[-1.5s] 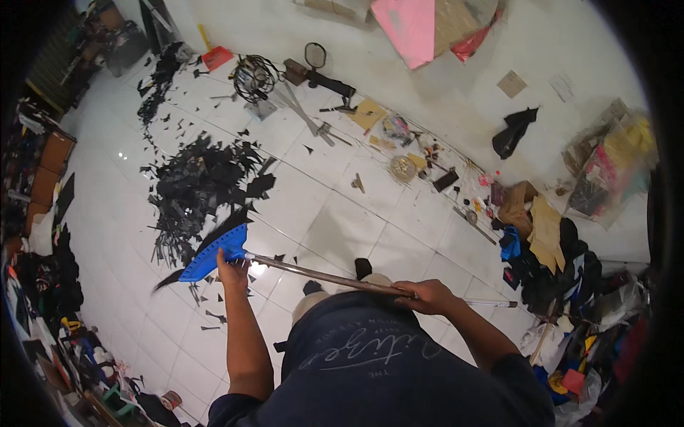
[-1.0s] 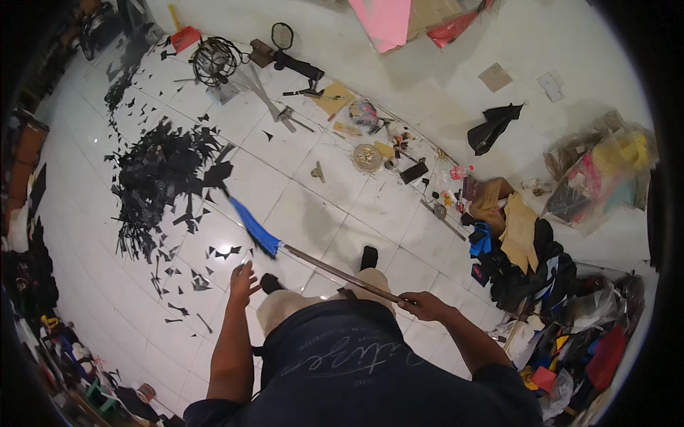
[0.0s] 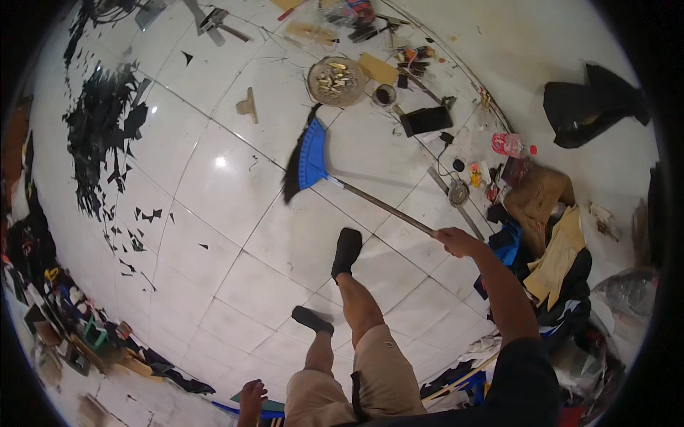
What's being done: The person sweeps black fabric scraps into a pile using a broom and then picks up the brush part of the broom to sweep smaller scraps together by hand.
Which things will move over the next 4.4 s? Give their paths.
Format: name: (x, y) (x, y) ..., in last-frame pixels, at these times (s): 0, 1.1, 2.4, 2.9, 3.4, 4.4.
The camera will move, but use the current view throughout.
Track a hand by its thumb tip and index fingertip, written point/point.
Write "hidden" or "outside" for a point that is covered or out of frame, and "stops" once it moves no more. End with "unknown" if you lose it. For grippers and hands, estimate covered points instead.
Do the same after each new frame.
blue broom head with black bristles: (308, 155) (380, 237) (424, 238) (424, 238) (430, 239) (390, 253)
long brown broom handle: (406, 218) (445, 319) (401, 307) (305, 375) (267, 391) (218, 407)
left hand: (260, 386)/(259, 382) (291, 400)/(291, 396) (379, 367)/(366, 363) (284, 382)/(282, 372) (261, 409)/(259, 404) (282, 411)/(283, 410)
right hand: (434, 234)/(438, 244) (463, 347)/(465, 349) (422, 315)/(422, 311) (409, 272)/(413, 266) (424, 248)/(428, 247) (387, 263)/(393, 256)

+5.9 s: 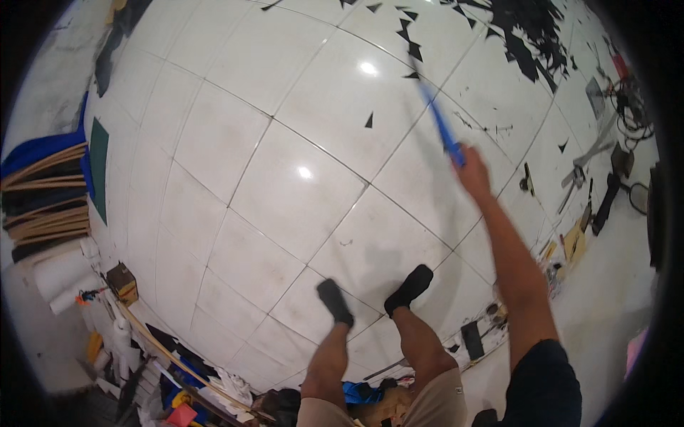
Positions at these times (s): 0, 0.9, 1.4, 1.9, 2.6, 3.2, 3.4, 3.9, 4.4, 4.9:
blue broom head with black bristles: (440, 124) (366, 206) (487, 109) (441, 312) (510, 258) (514, 237) (513, 260) (507, 181) (501, 50) (552, 245)
long brown broom handle: hidden hidden (207, 333) (256, 201) (457, 73) (455, 94) (441, 86) (420, 96) (395, 87) (458, 115)
pile of black fabric scraps: (529, 27) (529, 27) (529, 27) (529, 27) (529, 27) (529, 27) (529, 27) (529, 27) outside outside
left hand: (250, 426)/(254, 423) (349, 278)/(350, 279) (261, 378)/(262, 379) (278, 297)/(268, 291) (451, 155)/(429, 137) (455, 120)/(440, 117) (437, 120)/(421, 115) (412, 120)/(390, 119) (396, 113)/(376, 117) (458, 138)/(449, 144)
right hand: (451, 157)/(456, 146) (428, 221)/(428, 215) (503, 149)/(506, 147) (437, 308)/(434, 317) (492, 258)/(498, 262) (496, 238)/(501, 243) (491, 257)/(494, 260) (489, 186)/(496, 190) (487, 61)/(489, 65) (540, 247)/(539, 254)

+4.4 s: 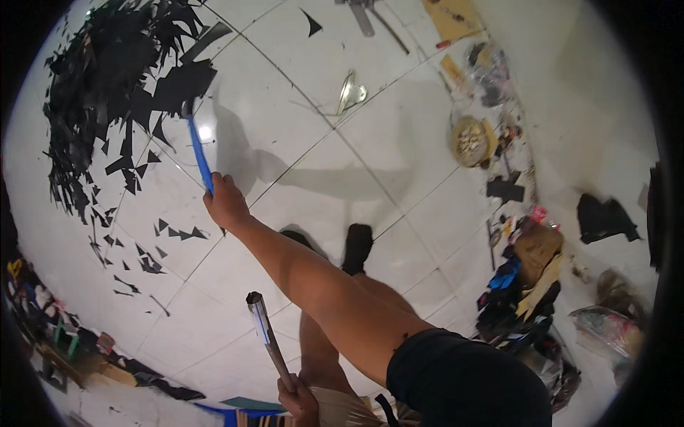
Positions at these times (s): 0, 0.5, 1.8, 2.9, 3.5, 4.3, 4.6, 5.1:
blue broom head with black bristles: (200, 155) (465, 106) (474, 150) (431, 123) (364, 90) (398, 112) (305, 116) (348, 86)
long brown broom handle: (274, 350) (292, 323) (325, 298) (335, 280) (355, 297) (365, 299) (367, 296) (380, 293)
pile of black fabric scraps: (107, 85) (121, 74) stops
large metal bulldog clip: (352, 93) (352, 93) (352, 93) (434, 84) (429, 88) stops
left hand: (295, 375)/(296, 378) (312, 364)/(314, 369) (373, 339)/(371, 342) (371, 337)/(365, 341) (390, 339)/(390, 346) (393, 340)/(392, 346) (394, 340)/(392, 345) (400, 337)/(399, 340)
right hand: (219, 189)/(224, 178) (459, 132)/(466, 131) (494, 193)/(498, 182) (440, 164)/(445, 155) (370, 125)/(374, 118) (394, 141)/(399, 134) (338, 142)/(340, 131) (343, 123)/(349, 117)

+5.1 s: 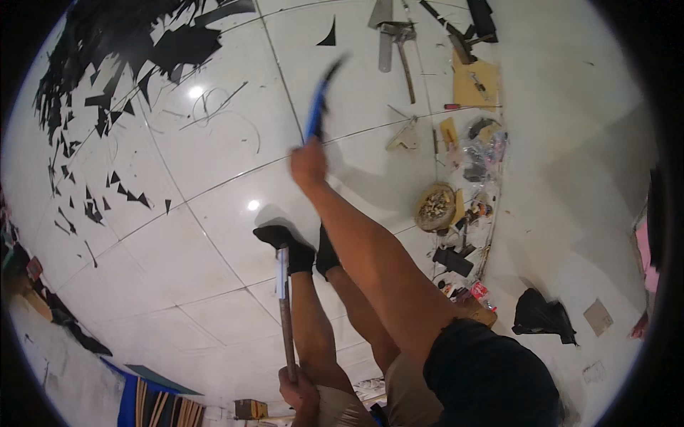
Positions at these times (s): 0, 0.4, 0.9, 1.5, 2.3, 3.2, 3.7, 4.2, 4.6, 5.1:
blue broom head with black bristles: (317, 111) (323, 114) (267, 106) (162, 54) (192, 201) (169, 270) (66, 65) (104, 272) (50, 129) (86, 285)
long brown broom handle: (286, 322) (265, 329) (259, 326) (252, 343) (268, 375) (269, 386) (223, 360) (164, 377) (162, 361) (143, 348)
pile of black fabric scraps: (118, 32) (118, 32) (118, 32) (164, 29) (93, 55) (93, 55) (43, 92) (33, 107) (33, 131) (14, 177)
left hand: (297, 370)/(296, 371) (287, 371)/(290, 375) (287, 370)/(290, 374) (273, 375)/(281, 380) (296, 377)/(308, 370) (279, 366)/(297, 357) (229, 358)/(248, 354) (164, 364)/(177, 363) (156, 364)/(166, 364) (131, 347)/(140, 349)
right hand: (297, 147)/(307, 142) (312, 124)/(324, 124) (273, 125)/(274, 127) (170, 71)/(177, 77) (212, 192)/(214, 185) (179, 255)/(178, 250) (75, 59)/(76, 46) (112, 264)/(113, 259) (57, 132)/(56, 119) (91, 282)/(91, 275)

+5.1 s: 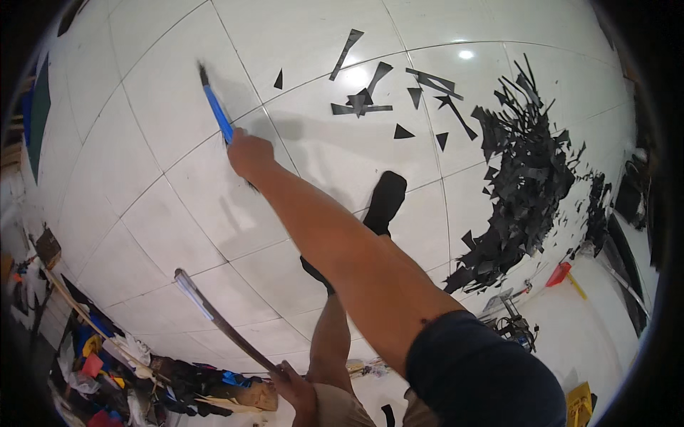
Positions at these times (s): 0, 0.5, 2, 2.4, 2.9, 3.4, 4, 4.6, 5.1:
blue broom head with black bristles: (219, 114) (510, 115) (244, 204) (514, 151) (425, 67) outside outside (542, 76) (490, 237)
long brown broom handle: (230, 331) (243, 340) (148, 309) (182, 294) (164, 138) hidden (179, 24) outside outside
pile of black fabric scraps: (522, 187) (500, 174) (511, 188) (532, 186) (513, 185) (513, 185) (513, 185) (528, 172) (551, 173)
left hand: (284, 363)/(284, 366) (288, 366)/(292, 374) (195, 353)/(193, 355) (219, 348)/(212, 350) (275, 257)/(264, 269) (178, 57)/(162, 90) (221, 75)/(207, 109) (307, 43)/(280, 75) outside
right hand: (238, 145)/(245, 139) (516, 137)/(523, 133) (286, 232)/(289, 221) (501, 174)/(504, 175) (429, 106)/(428, 102) (358, 17)/(358, 24) outside (537, 72)/(539, 81) (491, 255)/(479, 252)

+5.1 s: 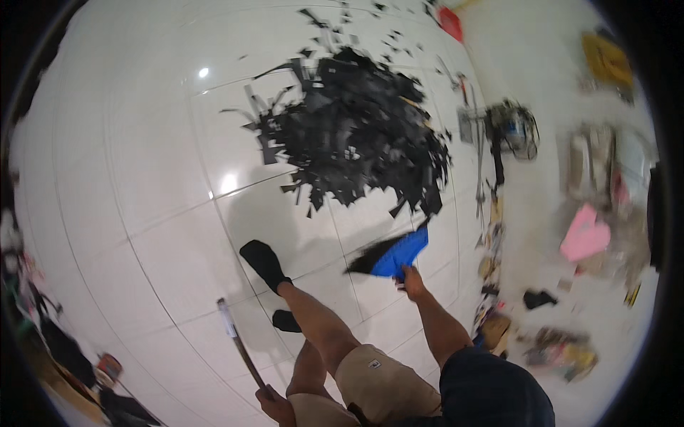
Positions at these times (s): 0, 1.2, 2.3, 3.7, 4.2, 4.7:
blue broom head with black bristles: (395, 254) (421, 183) (359, 232) (392, 103) (438, 224) (439, 158)
long brown broom handle: (243, 351) (304, 229) (261, 255) (307, 225) (386, 170) (416, 113)
pile of black fabric scraps: (358, 128) (365, 139) (341, 131) (348, 74) (400, 61) (400, 61)
left hand: (270, 388)/(272, 394) (364, 290)/(354, 303) (325, 295)/(313, 306) (352, 273)/(342, 276) (425, 242)/(408, 254) (443, 188)/(437, 194)
right hand: (406, 264)/(401, 268) (426, 185)/(425, 190) (363, 236)/(359, 242) (386, 117)/(387, 114) (443, 228)/(439, 233) (447, 161)/(445, 166)

